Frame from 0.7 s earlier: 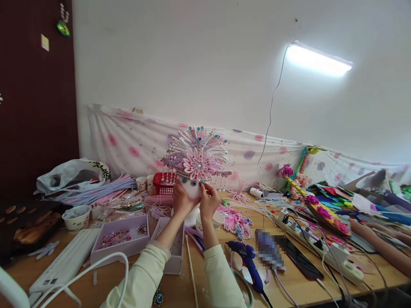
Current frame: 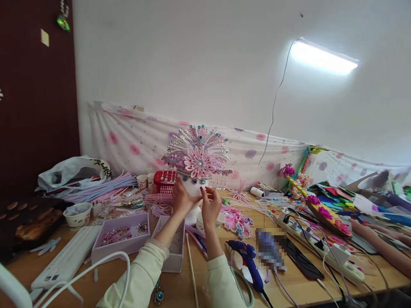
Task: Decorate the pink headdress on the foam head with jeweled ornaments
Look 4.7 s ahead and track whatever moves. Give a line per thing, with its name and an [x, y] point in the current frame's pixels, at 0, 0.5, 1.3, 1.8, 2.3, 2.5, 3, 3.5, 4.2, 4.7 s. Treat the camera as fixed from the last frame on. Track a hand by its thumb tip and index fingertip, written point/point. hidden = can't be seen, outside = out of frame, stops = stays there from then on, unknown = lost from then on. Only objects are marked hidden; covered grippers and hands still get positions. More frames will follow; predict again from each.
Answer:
left hand: [200, 195]/[179, 177] [199, 196]/[177, 177] [198, 201]/[177, 180] [192, 209]/[193, 206] [182, 245]/[186, 246] [174, 246]/[175, 250] unknown
right hand: [203, 187]/[204, 188] [206, 182]/[206, 182] [202, 191]/[200, 197] [196, 219]/[196, 224] [181, 245]/[189, 250] [175, 249]/[181, 250] unknown

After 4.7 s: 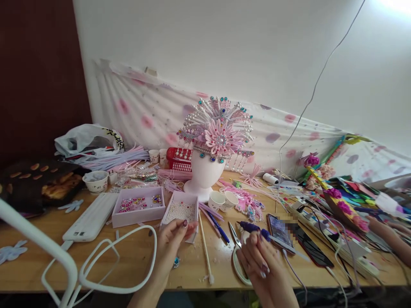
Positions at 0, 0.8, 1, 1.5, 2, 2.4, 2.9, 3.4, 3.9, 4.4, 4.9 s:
left hand: [195, 220]/[195, 226] [189, 238]/[193, 238] [187, 259]/[199, 257] [172, 265]/[166, 246] [205, 263]/[198, 258] [214, 266]/[209, 250] [223, 292]/[225, 307] [192, 259]/[196, 254] [192, 256]/[195, 245] [202, 273]/[207, 274] outside
right hand: [256, 235]/[249, 242] [183, 257]/[185, 231] [187, 264]/[183, 255] [221, 243]/[221, 229] [232, 260]/[211, 251] [231, 269]/[224, 255] [212, 281]/[213, 272] [210, 300]/[205, 272] [209, 289]/[208, 274] [214, 296]/[212, 274] [213, 294]/[210, 250]

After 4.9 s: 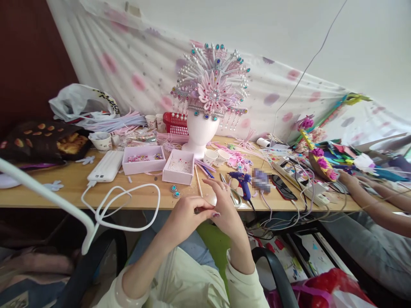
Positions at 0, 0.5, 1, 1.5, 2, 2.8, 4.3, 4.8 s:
left hand: [214, 212]/[216, 213] [204, 200]/[206, 205] [185, 175]/[185, 177] [197, 189]/[195, 190] [195, 192]/[200, 190] [178, 193]/[177, 186] [171, 196]/[174, 195] [176, 195]/[180, 195]
right hand: [204, 207]/[202, 182] [197, 209]/[198, 194] [311, 203]/[291, 201] [204, 203]/[201, 201] [200, 196]/[199, 187] [228, 188]/[225, 189] unknown

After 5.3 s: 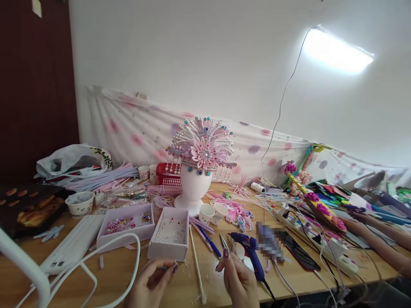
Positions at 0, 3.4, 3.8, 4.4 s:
blue hot glue gun: [249, 246] [227, 243] [225, 243] [220, 243]
teal oval jewel ornament: [174, 268] [183, 205] [182, 207] [182, 211]
left hand: [176, 258]/[174, 258] [185, 204]/[184, 200] [184, 207]/[181, 207] [182, 208]/[175, 204]
right hand: [224, 256]/[216, 279] [229, 220]/[208, 240] unknown

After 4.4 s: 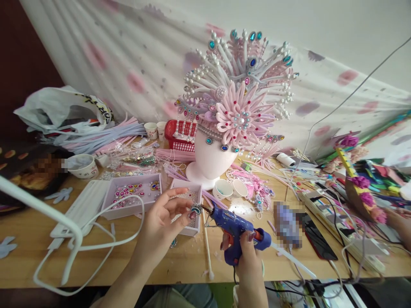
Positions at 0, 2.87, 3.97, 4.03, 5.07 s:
blue hot glue gun: [236, 228] hidden hidden hidden [269, 227]
teal oval jewel ornament: [196, 210] [200, 137] stops
left hand: [196, 207]/[186, 191] [201, 141]/[196, 139] [194, 138]/[197, 140] stops

